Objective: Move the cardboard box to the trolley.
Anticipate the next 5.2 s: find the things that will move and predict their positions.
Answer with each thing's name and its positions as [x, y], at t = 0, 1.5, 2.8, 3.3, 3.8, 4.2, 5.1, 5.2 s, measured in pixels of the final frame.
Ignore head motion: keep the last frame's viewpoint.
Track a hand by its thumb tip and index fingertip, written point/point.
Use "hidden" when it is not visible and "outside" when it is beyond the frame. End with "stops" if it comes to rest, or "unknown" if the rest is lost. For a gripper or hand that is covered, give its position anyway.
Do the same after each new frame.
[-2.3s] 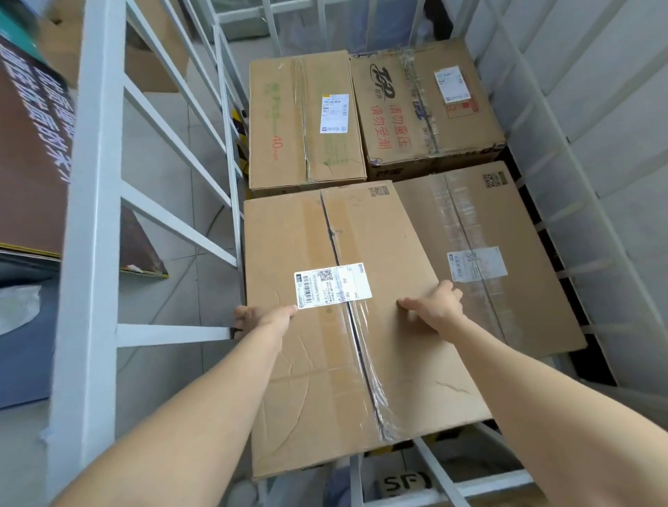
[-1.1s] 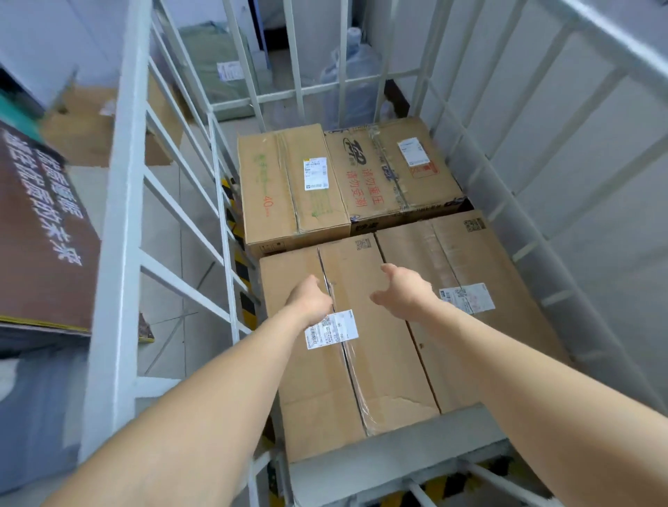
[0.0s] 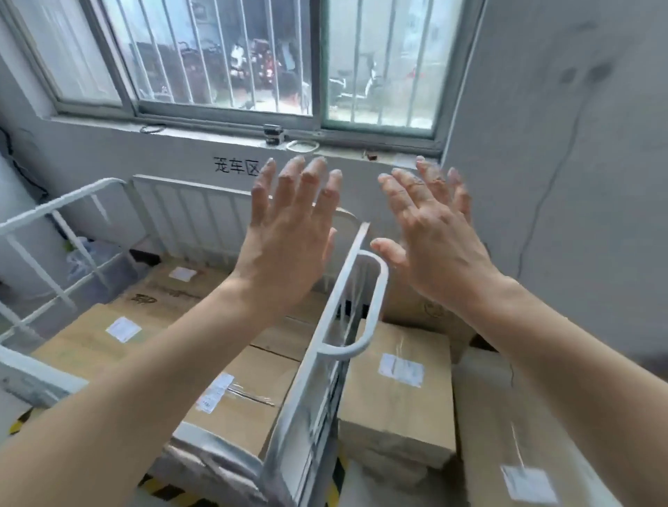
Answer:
large cardboard box with red-stamped label and QR code: [517, 444] [517, 444] [572, 503] outside outside [503, 250] [217, 199] [202, 202]
left hand: [325, 231]/[324, 174] [552, 463]/[534, 435] [540, 482]/[493, 475] outside/[591, 434] outside/[562, 339] [465, 252]/[328, 274] [155, 208]/[75, 251] [146, 213]/[66, 258]
right hand: [373, 239]/[383, 170] [629, 487]/[637, 470] [616, 506]/outside outside outside [614, 228]/[618, 230] [254, 162]/[299, 155] [236, 165]/[281, 157]

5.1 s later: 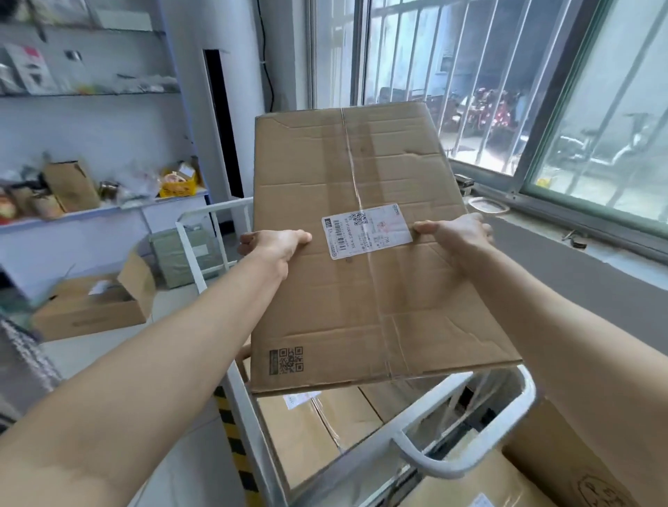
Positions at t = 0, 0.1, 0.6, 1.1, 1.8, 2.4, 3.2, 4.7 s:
large cardboard box with red-stamped label and QR code: [367, 238] [356, 237] [339, 275] [350, 307] [376, 350] [388, 338] [384, 332] [384, 332]
left hand: [312, 230]/[252, 240] [307, 231]/[247, 242] [297, 270]/[266, 283] [323, 295]/[285, 311] [352, 338]/[328, 350] [363, 334]/[355, 345] [358, 293]/[356, 288] unknown
right hand: [415, 218]/[471, 224] [398, 215]/[450, 219] [363, 251]/[403, 251] [372, 280]/[401, 279] [395, 325]/[415, 321] [410, 336]/[439, 340] [383, 290]/[390, 287] unknown

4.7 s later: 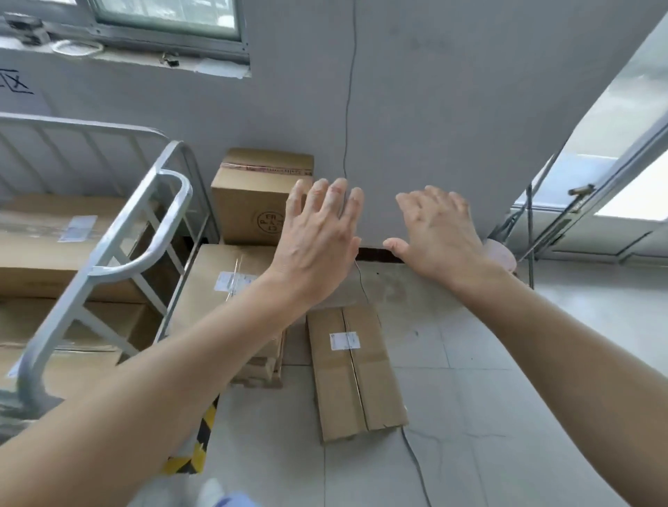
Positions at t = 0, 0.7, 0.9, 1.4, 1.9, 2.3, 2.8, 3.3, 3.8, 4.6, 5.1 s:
long cardboard box with crossed brown tape and yellow-marked label: [355, 371] [355, 371] [355, 371] [356, 367] [352, 369] [361, 376] [397, 341] [412, 244] [223, 161] outside outside
left hand: [349, 239]/[347, 192] [352, 309]/[350, 292] [351, 339]/[345, 324] [336, 374]/[317, 365] [342, 366]/[319, 371] [344, 367]/[319, 372] [378, 325]/[340, 331] [389, 230]/[327, 246] [134, 152]/outside outside outside
right hand: [384, 238]/[399, 202] [393, 308]/[404, 298] [392, 339]/[403, 329] [383, 376]/[395, 370] [372, 366]/[388, 370] [383, 365]/[400, 371] [433, 332]/[454, 340] [483, 227]/[510, 228] [292, 128]/[315, 140] outside outside

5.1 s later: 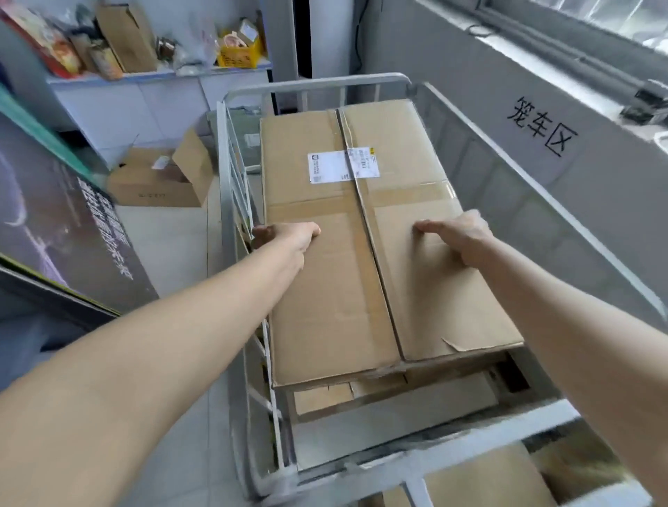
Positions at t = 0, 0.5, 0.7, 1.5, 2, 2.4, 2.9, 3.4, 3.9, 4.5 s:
long cardboard box with crossed brown tape and yellow-marked label: [371, 235] [344, 300] [341, 308] [331, 305] stops
squarish CHANDO cardboard box with white label: [480, 483] [480, 483] [480, 483] [480, 483] [480, 483] [480, 483] [480, 483] [480, 483] [480, 483] outside
left hand: [317, 229]/[258, 236] [303, 295]/[272, 298] [304, 303]/[269, 307] [321, 320]/[302, 320] [341, 270]/[336, 255] [397, 248]/[407, 205] outside outside outside outside/[447, 482]
right hand: [413, 220]/[457, 223] [374, 286]/[404, 292] [369, 296]/[399, 301] [357, 313]/[371, 298] [365, 271]/[374, 258] [415, 252]/[446, 210] unknown

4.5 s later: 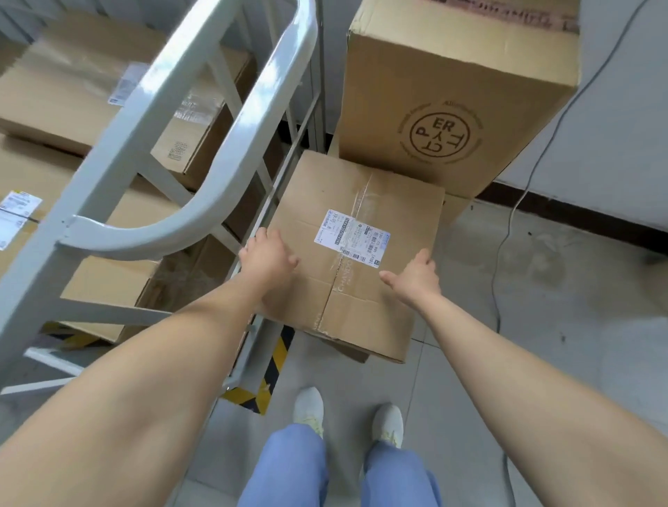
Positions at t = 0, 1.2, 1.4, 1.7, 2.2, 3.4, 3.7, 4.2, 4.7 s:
squarish CHANDO cardboard box with white label: [350, 251] [511, 233] [601, 164] hidden hidden outside outside outside outside
left hand: [298, 255]/[276, 235] [613, 292]/[360, 227] unknown
right hand: [381, 272]/[423, 252] outside unknown

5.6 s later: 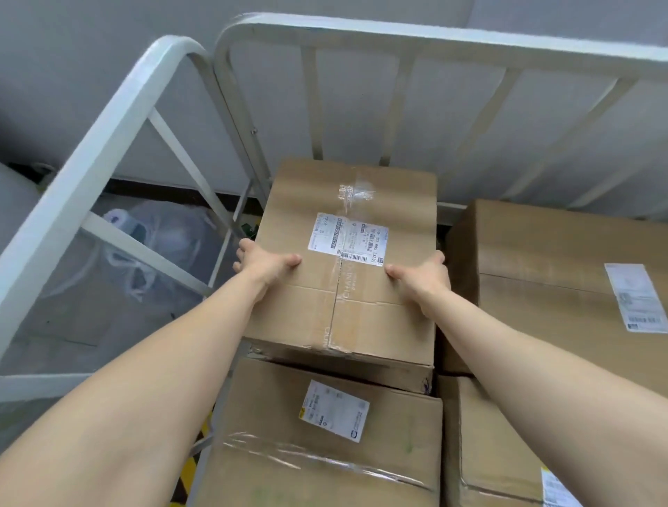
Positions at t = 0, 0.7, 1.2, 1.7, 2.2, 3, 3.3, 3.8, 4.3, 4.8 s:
squarish CHANDO cardboard box with white label: [347, 259] [332, 269] [329, 258] stops
left hand: [299, 253]/[250, 244] [292, 268]/[252, 258] [323, 249]/[297, 219] unknown
right hand: [386, 265]/[428, 258] [372, 281]/[411, 263] [399, 254]/[418, 234] unknown

